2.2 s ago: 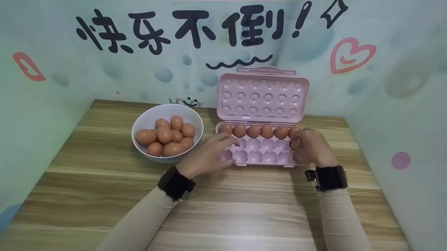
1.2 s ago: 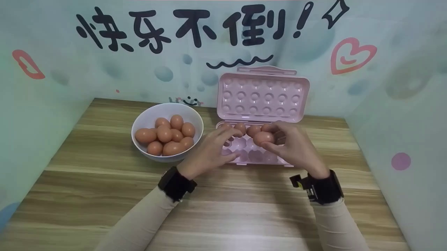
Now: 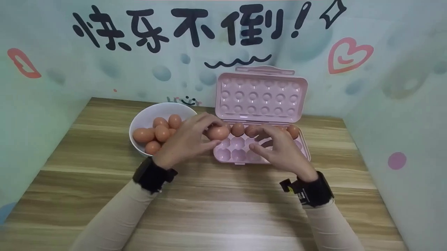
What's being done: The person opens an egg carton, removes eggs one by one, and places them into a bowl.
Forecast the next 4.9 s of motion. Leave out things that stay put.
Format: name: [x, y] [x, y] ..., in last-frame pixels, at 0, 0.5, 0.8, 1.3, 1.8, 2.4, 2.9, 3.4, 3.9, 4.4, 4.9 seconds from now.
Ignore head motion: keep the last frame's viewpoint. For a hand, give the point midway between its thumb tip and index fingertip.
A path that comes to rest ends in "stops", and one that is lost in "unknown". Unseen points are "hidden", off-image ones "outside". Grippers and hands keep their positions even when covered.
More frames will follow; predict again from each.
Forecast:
brown egg: [219, 132] [184, 129] [183, 131] [178, 132] stops
brown egg: [224, 129] [224, 129] [224, 129] [224, 129] [224, 129] [224, 129] [222, 129] [222, 129] [222, 128] [228, 128] [232, 138]
left hand: [220, 128] [186, 125] [183, 128] [180, 128] [182, 125] [197, 133] [206, 138] [206, 138] [205, 136] [211, 131] [225, 136]
right hand: [248, 136] [252, 133] [253, 133] [252, 134] [252, 134] [231, 120] [219, 126] [219, 125] [219, 122] [227, 123] [232, 132]

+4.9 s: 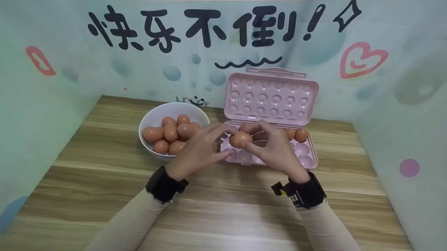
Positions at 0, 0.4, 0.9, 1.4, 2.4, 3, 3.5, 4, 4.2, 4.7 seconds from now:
brown egg: [241, 139] [236, 145] [209, 127] [169, 113] [158, 122] stops
left hand: [233, 137] [235, 140] [208, 123] [168, 109] [159, 115] [168, 112] [203, 121] [223, 135] [226, 139] [228, 142]
right hand: [241, 133] [238, 140] [244, 134] [246, 134] [247, 135] [253, 133] [256, 124] [249, 121] [246, 123] [243, 130]

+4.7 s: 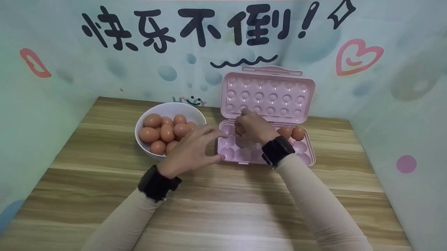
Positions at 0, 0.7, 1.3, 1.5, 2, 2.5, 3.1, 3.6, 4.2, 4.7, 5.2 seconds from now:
brown egg: [241, 129] [240, 128] [244, 126] [246, 130] [238, 145] [232, 149] [196, 117] [172, 115] [171, 119] stops
left hand: [225, 141] [223, 142] [223, 135] [225, 135] [232, 142] [232, 143] [197, 113] [173, 108] [171, 112] [176, 111] [194, 117]
right hand: [240, 129] [237, 125] [241, 121] [244, 126] [238, 139] [233, 143] [248, 132] [249, 132] [250, 132] [253, 130] [260, 124]

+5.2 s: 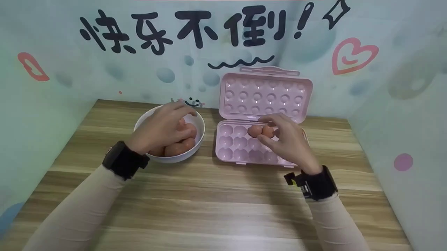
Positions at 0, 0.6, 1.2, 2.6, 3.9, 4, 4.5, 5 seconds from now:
brown egg: [254, 131] [254, 131] [253, 130] [245, 144] [215, 132] [209, 125] [189, 114] [187, 119]
left hand: [192, 118] [218, 133] [228, 144] [231, 140] [216, 127] [209, 120] [189, 109] [189, 112]
right hand: [258, 124] [252, 123] [251, 129] [244, 139] [256, 133] [258, 132] [263, 132] [263, 132]

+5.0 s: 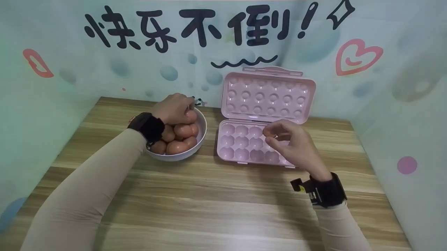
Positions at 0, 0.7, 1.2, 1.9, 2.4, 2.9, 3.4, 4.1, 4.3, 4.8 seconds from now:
brown egg: [268, 132] [268, 132] [268, 132] [269, 131] [268, 131] [268, 131] [266, 131] [251, 148] [249, 149] [234, 135]
left hand: [191, 110] [194, 107] [214, 116] [236, 140] [240, 147] [239, 146] [240, 139] [248, 143] [248, 144] [235, 130]
right hand: [265, 131] [267, 128] [272, 121] [266, 127] [266, 134] [266, 129] [264, 127] [250, 143] [249, 144] [257, 136]

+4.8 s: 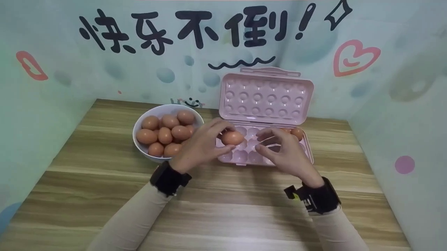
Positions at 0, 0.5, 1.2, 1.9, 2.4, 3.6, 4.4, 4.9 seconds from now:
brown egg: [233, 138] [202, 114] [194, 126] [194, 132] hidden [193, 133] stops
brown egg: [286, 131] [286, 131] [286, 131] [286, 131] [286, 131] [280, 133] [281, 131] [266, 138]
left hand: [233, 133] [203, 110] [194, 124] [194, 131] [203, 123] [238, 150] [237, 147] [240, 142]
right hand: [255, 138] [262, 135] [261, 136] [262, 136] [275, 127] [278, 131] [280, 128] [264, 134]

